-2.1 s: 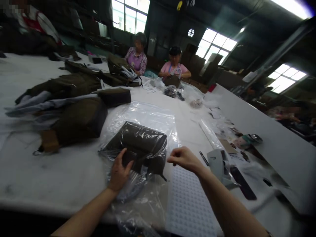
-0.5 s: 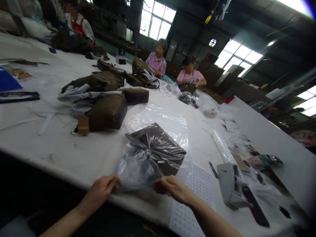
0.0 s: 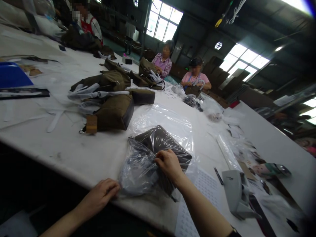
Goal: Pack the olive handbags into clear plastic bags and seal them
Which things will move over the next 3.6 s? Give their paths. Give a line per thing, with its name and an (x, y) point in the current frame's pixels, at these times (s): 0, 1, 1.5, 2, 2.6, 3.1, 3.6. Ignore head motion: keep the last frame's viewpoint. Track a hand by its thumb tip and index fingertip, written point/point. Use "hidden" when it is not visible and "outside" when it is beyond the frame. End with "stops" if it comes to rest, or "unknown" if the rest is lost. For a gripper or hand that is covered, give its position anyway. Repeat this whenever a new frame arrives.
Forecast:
olive handbag: (160, 155) hidden hidden (157, 150) (160, 156) (160, 155) (168, 151)
clear plastic bag: (151, 165) hidden hidden (152, 160) (153, 165) (155, 165) (161, 159)
strip of clear tape: hidden (265, 196) (261, 201) (251, 207) hidden hidden hidden
right hand: (156, 159)/(157, 160) (270, 197)/(267, 194) (270, 210)/(270, 210) (251, 207)/(257, 216) (150, 154)/(153, 147) (173, 136)/(174, 128) (163, 179)/(158, 174)

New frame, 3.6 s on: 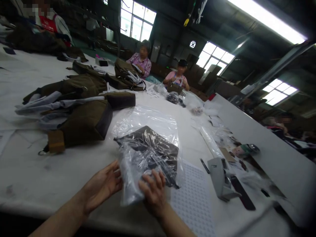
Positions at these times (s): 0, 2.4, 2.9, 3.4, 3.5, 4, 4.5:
olive handbag: (69, 88) (69, 88) (58, 83) (119, 142) (129, 152) (118, 176) (105, 207)
left hand: (120, 160)/(127, 161) (25, 118)/(21, 107) (61, 36)/(59, 35) (137, 77)/(137, 71) (155, 96)/(153, 90) unknown

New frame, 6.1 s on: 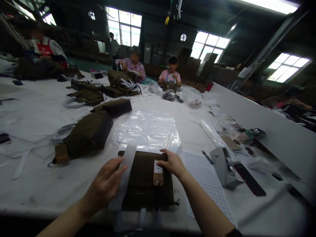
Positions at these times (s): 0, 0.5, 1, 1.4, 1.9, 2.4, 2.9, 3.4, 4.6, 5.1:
olive handbag: (144, 179) (140, 174) (140, 173) (141, 175) (141, 174) (140, 174) (140, 174) (141, 163) stops
left hand: (121, 175)/(125, 164) (144, 166)/(146, 152) (144, 167)/(147, 153) (148, 182)/(157, 169) (145, 176)/(154, 165) (145, 173)/(152, 168) (146, 172)/(152, 168) (125, 136)/(126, 135) (139, 133)/(137, 134) unknown
right hand: (159, 163)/(159, 153) (143, 164)/(145, 151) (146, 161)/(148, 149) (167, 153)/(171, 147) (182, 152)/(179, 156) (172, 182)/(169, 181) (169, 184)/(167, 186) (173, 150)/(172, 148) (169, 146)/(168, 147) (168, 147)/(169, 146)

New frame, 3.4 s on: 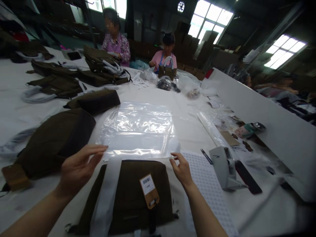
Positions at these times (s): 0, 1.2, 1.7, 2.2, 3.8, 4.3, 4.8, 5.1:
olive handbag: (127, 196) (127, 196) (127, 196) (127, 196) (132, 203) (136, 207) (143, 215) (141, 205)
clear plastic bag: (138, 132) (139, 135) (138, 133) (144, 138) (131, 200) (134, 203) (139, 207) (146, 171)
left hand: (104, 155)/(107, 151) (129, 137)/(127, 137) unknown
right hand: (172, 158)/(171, 155) (166, 150)/(165, 150) (166, 150)/(167, 149) (174, 119)/(178, 122) (188, 224)/(184, 207) unknown

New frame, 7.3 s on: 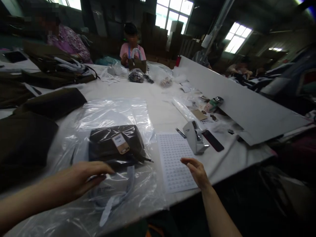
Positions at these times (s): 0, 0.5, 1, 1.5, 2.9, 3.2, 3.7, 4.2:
olive handbag: (113, 148) (113, 148) (113, 148) (113, 148) (113, 148) (113, 148) (113, 148) (107, 158)
white sheet of label stickers: (176, 160) (176, 160) (178, 162) (178, 166) (174, 167) (173, 166) (173, 161) hidden
small label sticker: hidden hidden hidden hidden (172, 144) (172, 143) (170, 140) (85, 131)
right hand: (186, 165)/(182, 161) (186, 166)/(184, 160) (187, 167)/(186, 162) (188, 166)/(186, 164) (173, 145)/(173, 145) (174, 145)/(174, 146) (171, 139)/(171, 142) (80, 133)/(90, 133)

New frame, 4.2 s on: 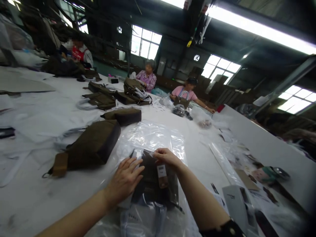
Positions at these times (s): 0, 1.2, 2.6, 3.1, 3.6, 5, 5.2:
olive handbag: (148, 181) (151, 182) (149, 171) (137, 174) (138, 175) (144, 169) (143, 165)
clear plastic bag: (147, 191) (150, 182) (145, 171) (141, 159) (141, 157) (144, 152) (141, 146)
left hand: (139, 175)/(146, 168) (138, 172)/(142, 160) unknown
right hand: (153, 155)/(156, 157) (151, 144)/(152, 147) (94, 210)/(98, 199) (191, 153)/(186, 155) (200, 172)/(191, 171) (201, 139)/(196, 141) (198, 130)/(196, 134)

